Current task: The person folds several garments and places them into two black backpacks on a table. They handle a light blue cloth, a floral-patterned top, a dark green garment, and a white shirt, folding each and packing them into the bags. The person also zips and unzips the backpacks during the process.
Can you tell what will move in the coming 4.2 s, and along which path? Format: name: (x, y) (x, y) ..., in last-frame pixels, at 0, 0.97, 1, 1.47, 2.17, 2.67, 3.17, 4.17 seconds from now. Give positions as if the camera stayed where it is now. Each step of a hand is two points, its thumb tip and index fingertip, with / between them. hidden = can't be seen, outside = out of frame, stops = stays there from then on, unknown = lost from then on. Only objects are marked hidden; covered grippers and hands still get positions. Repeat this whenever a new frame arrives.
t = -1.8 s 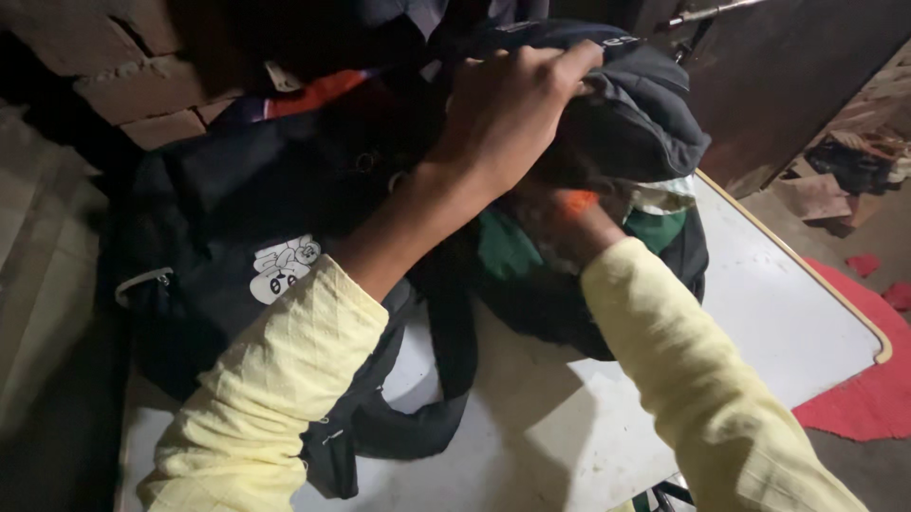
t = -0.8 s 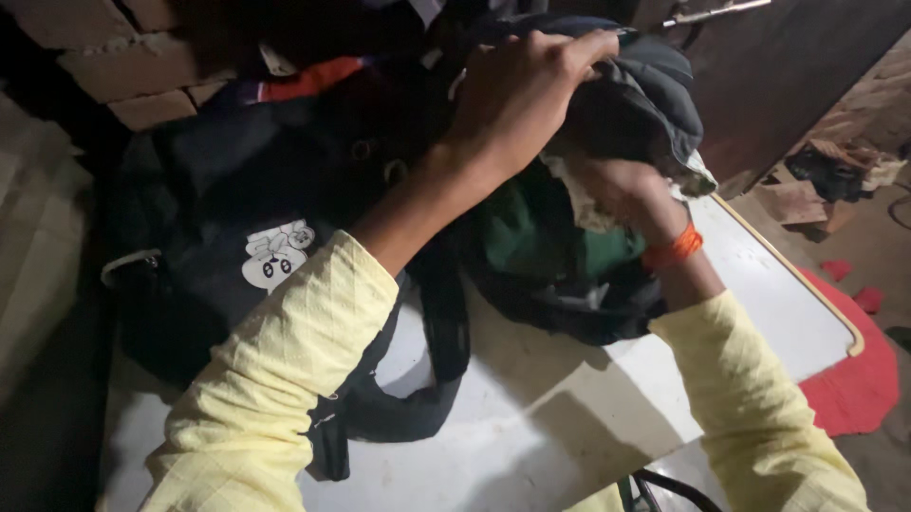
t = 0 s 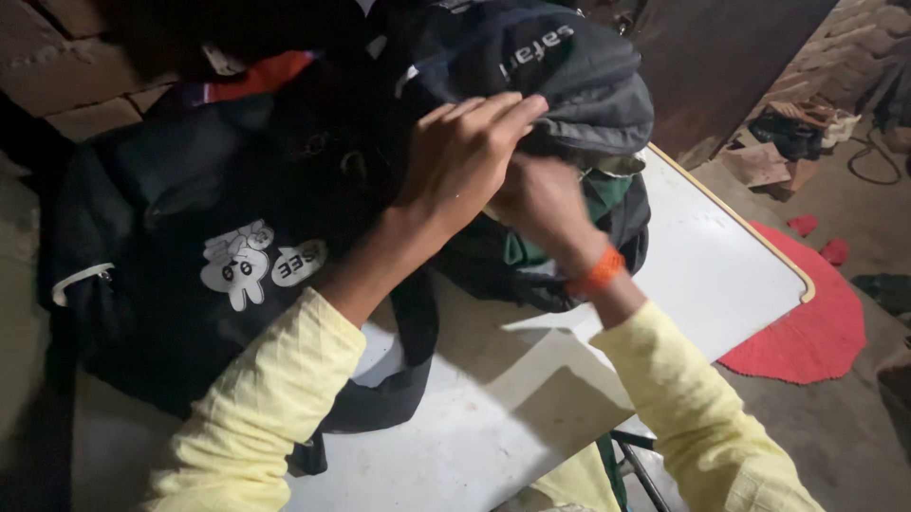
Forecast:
black Safari backpack: (527, 142) (527, 150) (528, 151) (544, 152) (515, 154) (517, 157) (513, 154) (532, 165)
white floral-patterned top: (605, 166) (537, 211) stops
left hand: (514, 123)/(537, 95) (436, 215)/(406, 189) (433, 213)/(403, 186) (421, 194)/(391, 151) (600, 159)/(599, 103) (595, 170)/(595, 111) (597, 170)/(600, 111) (510, 81)/(513, 64)
right hand: (491, 189)/(495, 168) (634, 184)/(639, 162) (632, 181)/(637, 164) (682, 155)/(675, 154) (679, 155)/(678, 155) (654, 134)/(651, 138) (654, 122)/(653, 129) (655, 124)/(667, 93)

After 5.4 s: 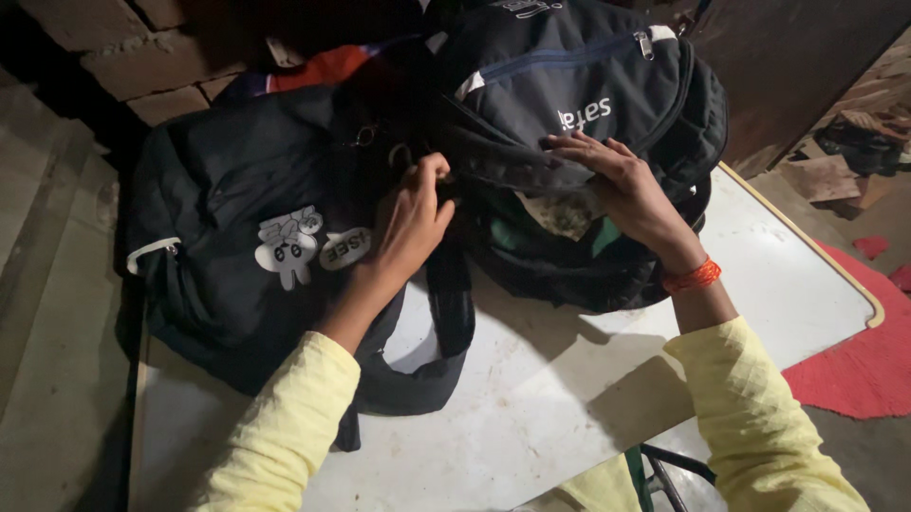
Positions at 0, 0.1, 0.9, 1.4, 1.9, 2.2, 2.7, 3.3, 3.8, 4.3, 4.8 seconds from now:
left hand: (452, 199)/(444, 171) (463, 214)/(459, 183) (480, 222)/(482, 212) (564, 237)/(556, 225) (567, 232)/(599, 172) (571, 209)/(572, 181) (563, 134)/(557, 133) (421, 146)/(409, 104) (440, 172)/(439, 93) (608, 268)/(598, 241) (644, 68)/(610, 76)
right hand: (588, 187)/(553, 153) (584, 186)/(552, 151) (581, 229)/(538, 184) (579, 212)/(570, 185) (739, 114)/(740, 94) (746, 112)/(743, 101) (706, 122)/(700, 117) (736, 143)/(736, 132) (746, 157)/(753, 145) (797, 206)/(808, 192) (660, 272)/(666, 249)

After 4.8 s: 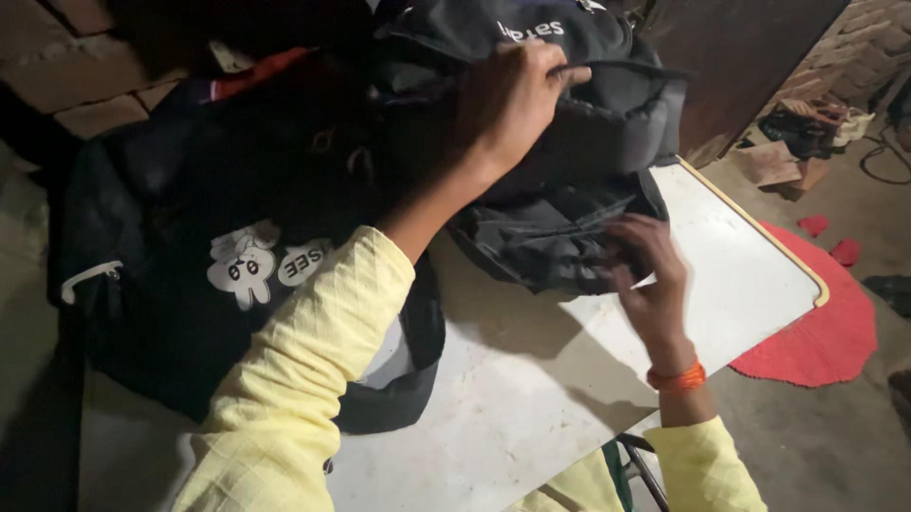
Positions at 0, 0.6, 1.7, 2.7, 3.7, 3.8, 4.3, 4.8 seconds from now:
black Safari backpack: (548, 142) (552, 135) (541, 151) (530, 141) (542, 145) (542, 145) (546, 147) (524, 152)
left hand: (586, 67)/(555, 75) outside (578, 284)/(563, 271) (492, 92)/(479, 75) (377, 120)/(369, 89) (377, 129)/(360, 97) (386, 150)/(386, 121) (376, 147)/(365, 128)
right hand: (617, 261)/(620, 238) (514, 288)/(506, 239) (565, 349)/(552, 314) (550, 290)/(546, 273) (669, 131)/(671, 116) (705, 85)/(702, 69) (667, 83)/(660, 70) (668, 107)/(666, 90)

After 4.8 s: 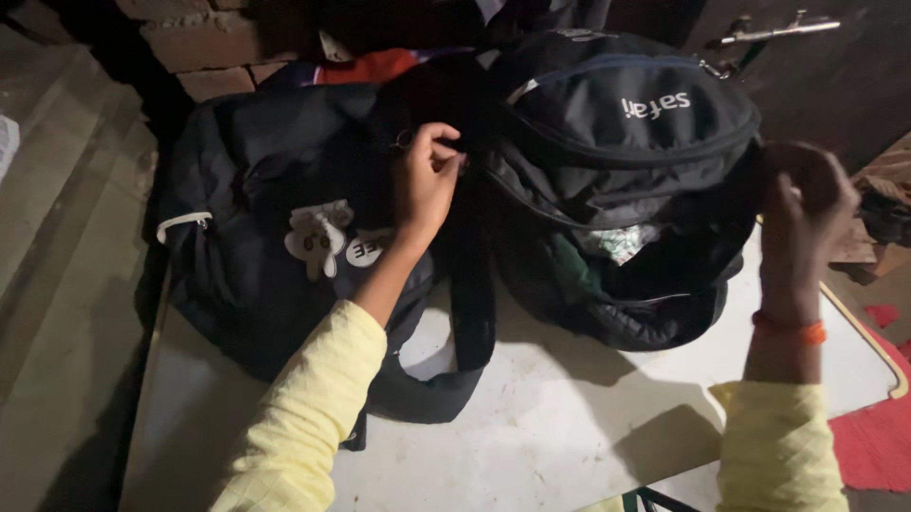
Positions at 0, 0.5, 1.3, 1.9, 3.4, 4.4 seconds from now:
black backpack with bunny print: (306, 228) (306, 228) (306, 228) (307, 239) (273, 249) (265, 211)
left hand: (459, 155)/(453, 136) (456, 182)/(432, 145) (449, 216)/(437, 185) (396, 249)/(378, 245) (374, 141)/(363, 147) (346, 130)/(331, 129)
right hand: (773, 162)/(774, 145) (712, 212)/(717, 192) (728, 230)/(720, 218) (455, 338)/(434, 316) (337, 185)/(341, 188) (467, 296)/(448, 296)

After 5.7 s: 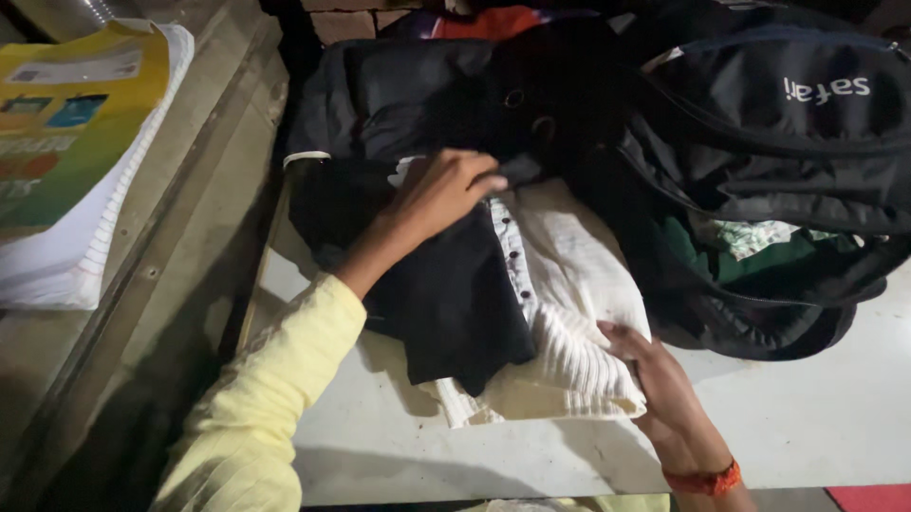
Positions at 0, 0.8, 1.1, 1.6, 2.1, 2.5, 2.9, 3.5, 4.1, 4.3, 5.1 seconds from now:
black backpack with bunny print: (420, 156) (426, 188) stops
white ribbed buttoned shirt: (555, 313) (559, 337) (561, 338) (616, 360) (666, 368) (593, 254) (474, 198) (479, 243) (491, 241) (490, 248) (467, 228)
folded black garment: (448, 299) (462, 316) (461, 308) (411, 170) (442, 156) (452, 143) (452, 143) (452, 143) (452, 143) (452, 143) hidden
left hand: (503, 178)/(493, 164) (441, 293)/(404, 251) (437, 303)/(414, 246) (359, 133)/(362, 69) (394, 133)/(386, 112) (402, 156)/(399, 135) (366, 164)/(377, 165) (412, 205)/(410, 196) (440, 216)/(449, 205) (456, 229)/(449, 196) (451, 237)/(460, 225)
right hand: (616, 328)/(591, 323) (603, 354)/(589, 346) (604, 358)/(595, 354) (695, 363)/(683, 345) (752, 374)/(733, 347) (631, 239)/(634, 192) (558, 199)/(535, 188) (563, 260)/(539, 261) (551, 267)/(542, 261) (543, 254)/(546, 219) (497, 293)/(504, 232)

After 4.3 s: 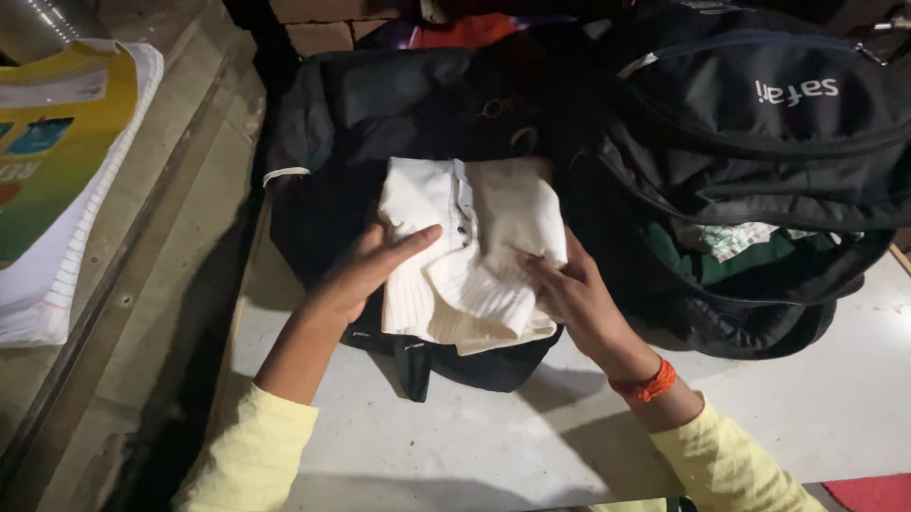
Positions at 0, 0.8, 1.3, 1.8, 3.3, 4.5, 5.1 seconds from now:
black Safari backpack: (747, 178) (747, 178) (751, 178) (759, 170) (789, 173) stops
white ribbed buttoned shirt: (470, 253) (446, 234) (402, 205) (310, 165) (354, 130) (434, 183) (434, 183)
folded black garment: (424, 145) hidden hidden hidden (588, 250) (625, 279) (685, 295)
left hand: (435, 235)/(428, 202) (431, 244)/(440, 230) (367, 208)/(381, 187) (251, 163)/(270, 139) (380, 126)/(358, 47) (578, 235)/(581, 170) (626, 258)/(646, 192)
right hand: (525, 255)/(527, 219) (479, 298)/(483, 236) (598, 219)/(578, 170) (581, 225)/(590, 176) (635, 256)/(628, 201) (654, 304)/(638, 265) (671, 317)/(655, 297)

